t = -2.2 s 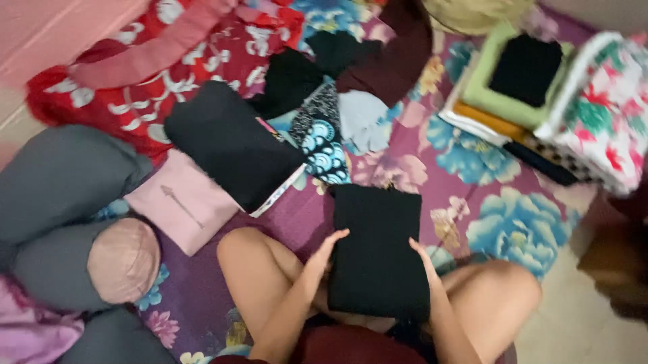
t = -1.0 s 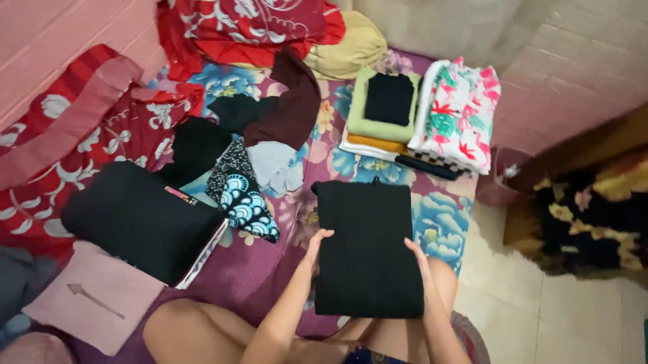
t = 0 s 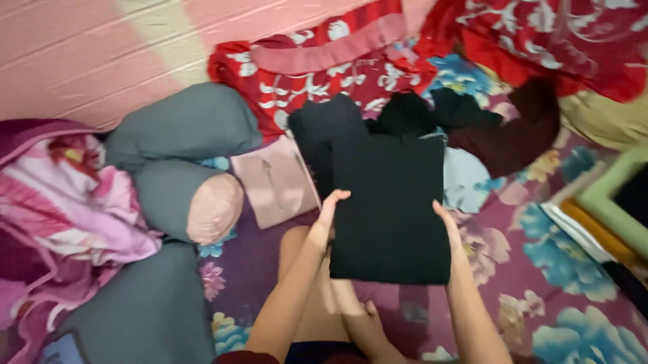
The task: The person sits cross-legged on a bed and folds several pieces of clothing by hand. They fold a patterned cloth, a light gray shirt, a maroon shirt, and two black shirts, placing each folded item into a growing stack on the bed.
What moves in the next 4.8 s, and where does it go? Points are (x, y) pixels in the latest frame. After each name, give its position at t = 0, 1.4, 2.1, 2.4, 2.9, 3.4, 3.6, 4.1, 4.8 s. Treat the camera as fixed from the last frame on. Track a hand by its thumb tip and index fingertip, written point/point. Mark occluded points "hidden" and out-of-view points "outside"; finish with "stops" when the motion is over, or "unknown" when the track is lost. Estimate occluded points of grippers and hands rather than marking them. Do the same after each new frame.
folded black garment: (390, 208) (337, 143) (334, 149) stops
black and blue patterned cloth: hidden (417, 167) (434, 238) (423, 262) (420, 257) (417, 261) (434, 266) (445, 263) (443, 278)
left hand: (352, 193)/(360, 198) (364, 138)/(353, 120) (359, 143)/(350, 123) (394, 235)/(398, 219) (381, 269)/(381, 276) (388, 278)/(382, 278) (388, 277)/(380, 276) (386, 255)/(368, 232) (372, 270)/(382, 271)
right hand: (449, 207)/(438, 210) (403, 172)/(404, 163) (464, 269)/(464, 259) (470, 330)/(472, 325) (391, 292)/(417, 275) (422, 282)/(426, 278) (525, 287)/(531, 286) (428, 303)/(461, 297) (418, 344)/(416, 324)

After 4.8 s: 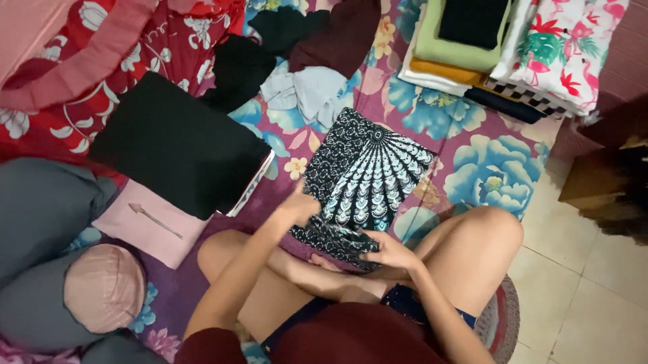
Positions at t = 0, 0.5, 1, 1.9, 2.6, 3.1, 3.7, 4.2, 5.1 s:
black and blue patterned cloth: (362, 187) (376, 168) (358, 204) (356, 215) (365, 60) (347, 176) (345, 182) (342, 197) (346, 199)
left hand: (304, 222)/(313, 217) (324, 160)/(311, 168) (328, 235)/(309, 222) (285, 199)/(299, 201) (270, 81)/(286, 72) (313, 228)/(299, 211) (311, 257)/(306, 245) (301, 201)/(294, 193) (313, 202)/(297, 192)
right hand: (361, 259)/(352, 245) (433, 183)/(406, 192) (401, 212)/(404, 216) (427, 206)/(419, 213) (488, 32)/(458, 52) (396, 217)/(412, 211) (405, 244)/(406, 231) (390, 186)/(397, 180) (383, 199)/(397, 185)

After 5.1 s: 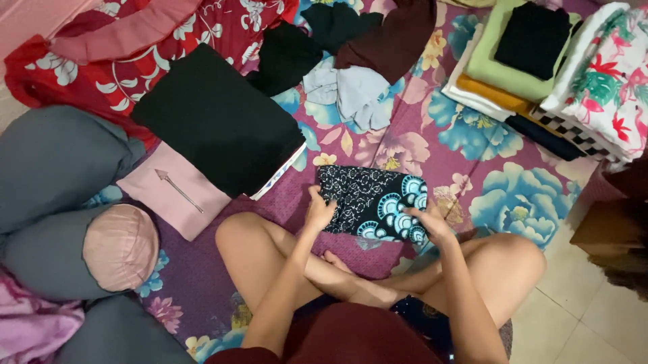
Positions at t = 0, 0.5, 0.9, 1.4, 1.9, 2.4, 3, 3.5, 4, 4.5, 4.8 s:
black and blue patterned cloth: (371, 203) (362, 188) (355, 198) (352, 194) (149, 55) (205, 111) stops
light gray shirt: (350, 94) (350, 94) (350, 94) (350, 94) (350, 94) (350, 94) (350, 94) (351, 87) (401, 112) (382, 178) (391, 182)
left hand: (335, 200)/(320, 187) (335, 157)/(332, 139) (340, 212)/(319, 209) (321, 178)/(314, 162) (171, 99)/(151, 80) (221, 142)/(190, 129) (359, 147)/(358, 138) (343, 118)/(337, 96) (388, 133)/(343, 78) (375, 135)/(378, 126) (395, 146)/(401, 139)
right hand: (405, 210)/(420, 198) (374, 234)/(400, 222) (365, 210)/(382, 205) (386, 172)/(383, 154) (248, 66)/(230, 40) (284, 105)/(276, 95) (376, 154)/(374, 145) (393, 126)/(396, 114) (445, 137)/(463, 106) (418, 185)/(409, 167) (396, 173)/(402, 143)

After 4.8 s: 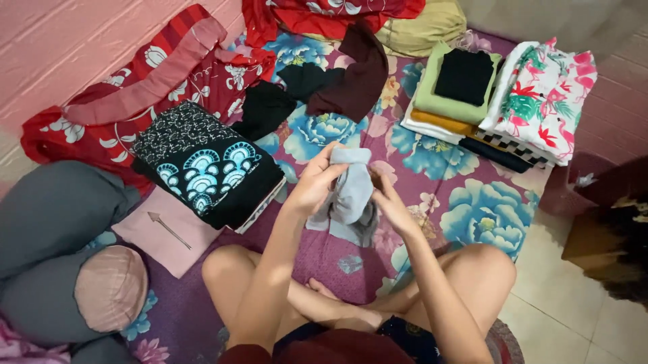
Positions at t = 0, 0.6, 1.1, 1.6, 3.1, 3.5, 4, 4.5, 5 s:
light gray shirt: (349, 194) (343, 206) (353, 206) (374, 171) (361, 208) (378, 205) (370, 181) (370, 160) (364, 194)
left hand: (347, 163)/(351, 157) (329, 167)/(331, 157) (282, 180)/(280, 182) (284, 133)/(285, 128) (344, 237)/(343, 215) (279, 191)/(283, 184) (279, 145)/(285, 136) (296, 216)/(303, 212) (299, 262)/(303, 257)
right hand: (361, 192)/(365, 167) (374, 192)/(368, 192) (430, 186)/(438, 187) (488, 136)/(486, 126) (380, 194)/(380, 187) (476, 187)/(483, 187) (486, 149)/(481, 144) (454, 216)/(450, 210) (447, 249)/(449, 247)

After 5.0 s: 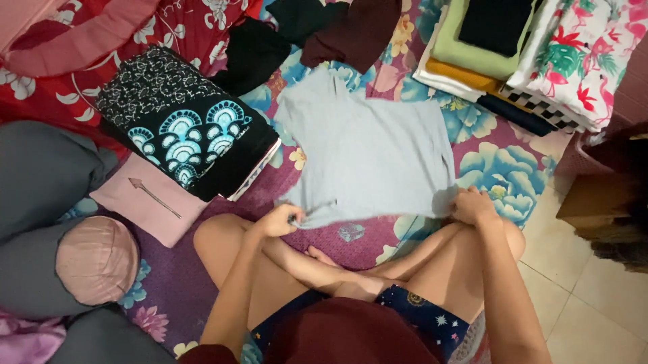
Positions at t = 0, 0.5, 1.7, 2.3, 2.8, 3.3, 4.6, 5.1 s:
light gray shirt: (367, 157) (360, 151) (358, 172) (362, 176) (362, 180) (360, 187) (361, 190) (350, 187)
left hand: (296, 228)/(300, 223) (294, 185)/(289, 181) (273, 192)/(269, 194) (285, 181)/(283, 174) (307, 128)/(300, 110) (287, 182)/(288, 180) (354, 207)/(356, 184) (314, 166)/(339, 175)
right hand: (450, 213)/(452, 211) (440, 173)/(444, 168) (443, 194)/(450, 187) (439, 178)/(447, 170) (426, 147)/(417, 140) (444, 178)/(443, 172) (439, 182)/(450, 183) (357, 182)/(367, 180)

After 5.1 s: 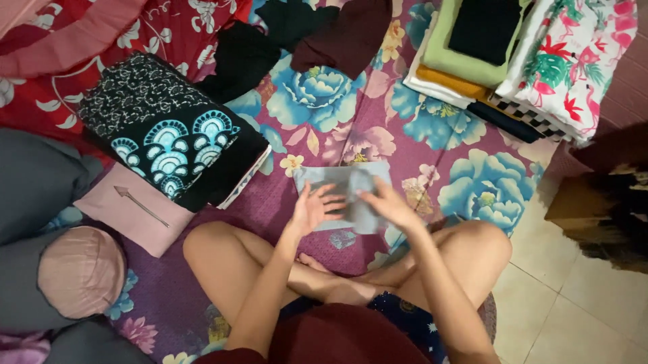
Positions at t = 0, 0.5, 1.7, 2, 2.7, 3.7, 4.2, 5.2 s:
light gray shirt: (344, 196) (338, 197) (368, 195) (387, 204) outside (492, 37) stops
maroon shirt: (349, 40) (349, 40) (349, 40) (349, 40) (349, 40) (349, 40) (349, 99) (358, 223)
left hand: (308, 176)/(334, 184) (319, 205)/(296, 179) (353, 184)/(358, 171) (374, 188)/(378, 174) (461, 10)/outside (341, 104)/(341, 99) (340, 121)/(332, 129) (286, 210)/(276, 203)
right hand: (352, 193)/(362, 190) (369, 193)/(373, 173) (395, 198)/(394, 184) (437, 197)/(434, 196) (545, 32)/(544, 21) (366, 107)/(359, 93) (355, 188)/(345, 188) (428, 200)/(442, 185)

